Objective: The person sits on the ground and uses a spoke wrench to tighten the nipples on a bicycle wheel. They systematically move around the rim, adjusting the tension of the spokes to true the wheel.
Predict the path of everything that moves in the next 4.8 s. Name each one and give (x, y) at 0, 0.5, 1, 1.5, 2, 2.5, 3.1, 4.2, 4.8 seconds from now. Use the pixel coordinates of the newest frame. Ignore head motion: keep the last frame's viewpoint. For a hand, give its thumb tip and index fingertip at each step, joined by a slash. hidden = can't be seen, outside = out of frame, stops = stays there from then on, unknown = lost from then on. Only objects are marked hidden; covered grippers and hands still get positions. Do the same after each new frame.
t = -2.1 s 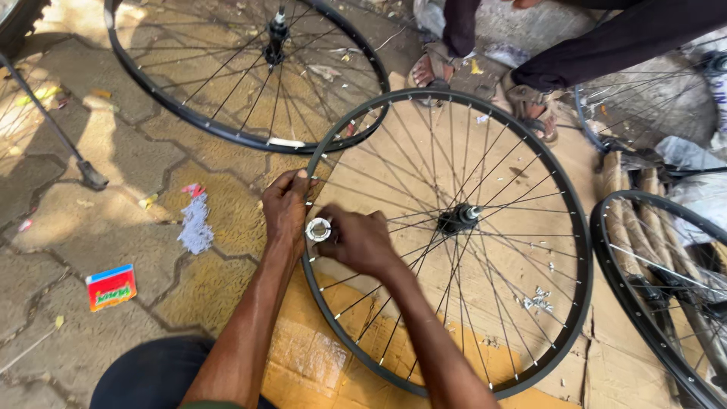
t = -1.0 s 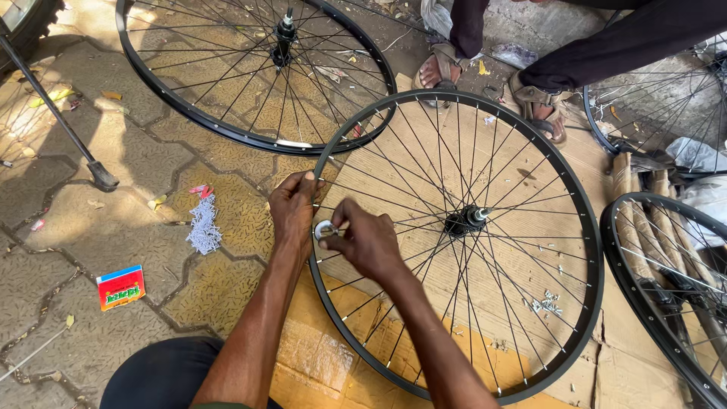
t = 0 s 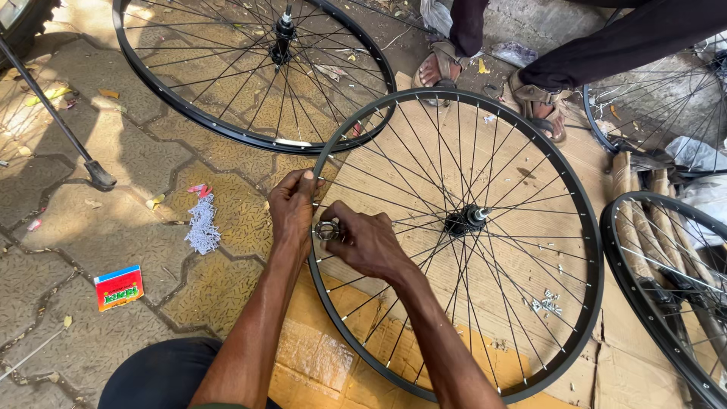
round silver spoke wrench: (328, 231) (333, 229) (328, 229) (326, 230) (328, 207) (329, 199) (326, 223) stops
right hand: (325, 248)/(331, 234) (326, 244)/(331, 225) (321, 247)/(338, 229) (316, 244)/(329, 229) (331, 207)/(336, 198) (327, 214)/(325, 191) (326, 241)/(320, 208) (319, 252)/(328, 226) (324, 233)/(329, 223)

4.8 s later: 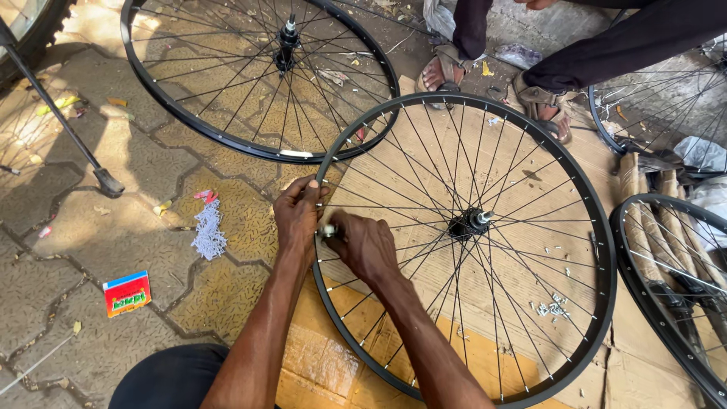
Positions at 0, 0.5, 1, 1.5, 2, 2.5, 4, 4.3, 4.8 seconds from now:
round silver spoke wrench: (328, 231) (328, 227) (329, 230) (331, 227) (330, 231) (330, 229) (331, 214) stops
right hand: (328, 239)/(334, 228) (322, 239)/(333, 240) (331, 220)/(338, 232) (342, 231)/(348, 221) (335, 241)/(341, 230) (332, 234)/(340, 221) (319, 233)/(332, 213) (338, 217)/(344, 213) (330, 224)/(336, 211)

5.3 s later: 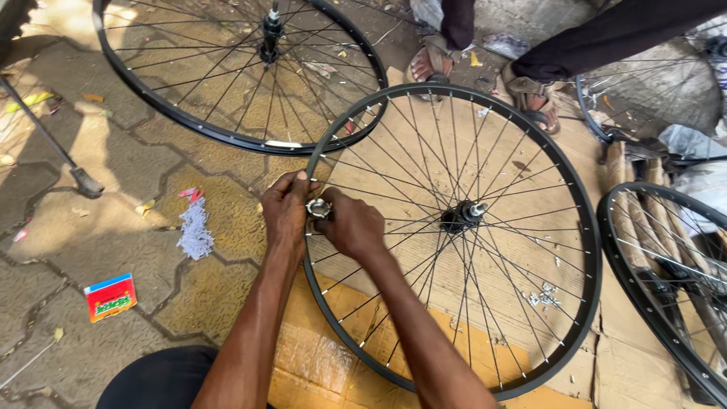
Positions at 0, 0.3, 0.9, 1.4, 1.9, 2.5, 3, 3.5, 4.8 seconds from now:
right hand: (317, 229)/(325, 205) (317, 219)/(338, 199) (321, 216)/(334, 210) (319, 219)/(334, 211) (315, 221)/(324, 212) (313, 233)/(325, 210) (321, 210)/(328, 202) (319, 225)/(320, 213) (317, 220)/(334, 200)

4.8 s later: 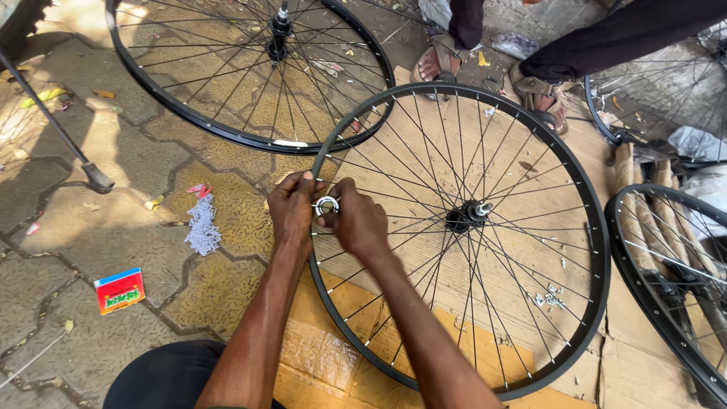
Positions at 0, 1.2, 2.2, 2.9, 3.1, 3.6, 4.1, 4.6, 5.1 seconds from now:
round silver spoke wrench: (327, 207) (339, 232) (329, 232) (327, 234) (326, 231) (325, 230) (326, 227) (326, 203) (325, 205)
right hand: (324, 217)/(341, 198) (338, 244)/(334, 228) (329, 253)/(329, 226) (322, 257)/(329, 230) (327, 241)/(337, 224) (328, 245)/(333, 229) (331, 227)/(323, 214) (323, 215)/(338, 194) (333, 194)/(332, 194)

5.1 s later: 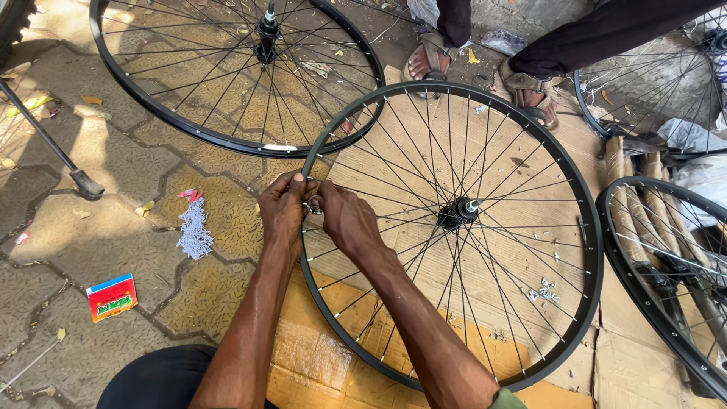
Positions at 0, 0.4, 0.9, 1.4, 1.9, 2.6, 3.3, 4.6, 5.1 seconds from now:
round silver spoke wrench: (315, 206) (320, 198) (318, 226) (315, 228) (315, 228) (318, 228) (313, 230) (322, 227) (315, 226)
right hand: (323, 194)/(322, 194) (321, 211)/(327, 201) (320, 235)/(323, 218) (318, 240)/(325, 223) (319, 248)/(320, 226) (316, 240)/(325, 220) (310, 236)/(314, 225) (314, 242)/(322, 224) (311, 236)/(320, 226)

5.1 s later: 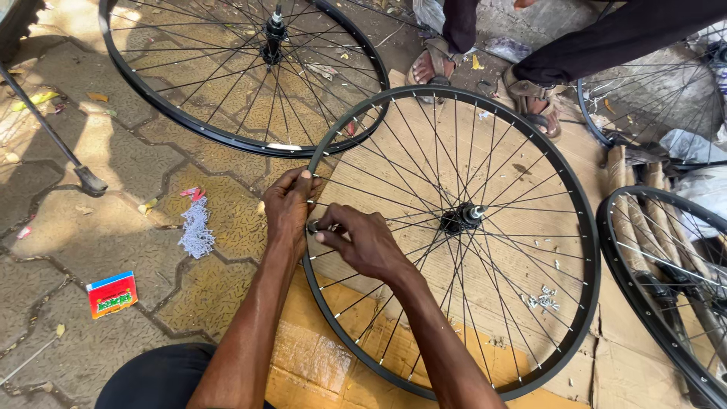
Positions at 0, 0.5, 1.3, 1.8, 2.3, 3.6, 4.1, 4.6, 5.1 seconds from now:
round silver spoke wrench: (318, 227) (322, 227) (319, 228) (320, 229) (320, 224) (317, 228) (320, 227) (331, 236) (343, 247)
right hand: (313, 237)/(323, 227) (320, 246)/(323, 227) (323, 237)/(325, 223) (325, 230)/(331, 214) (326, 222)/(330, 212) (321, 242)/(326, 237) (320, 213)/(331, 227) (319, 239)/(323, 240) (346, 261)/(340, 236)

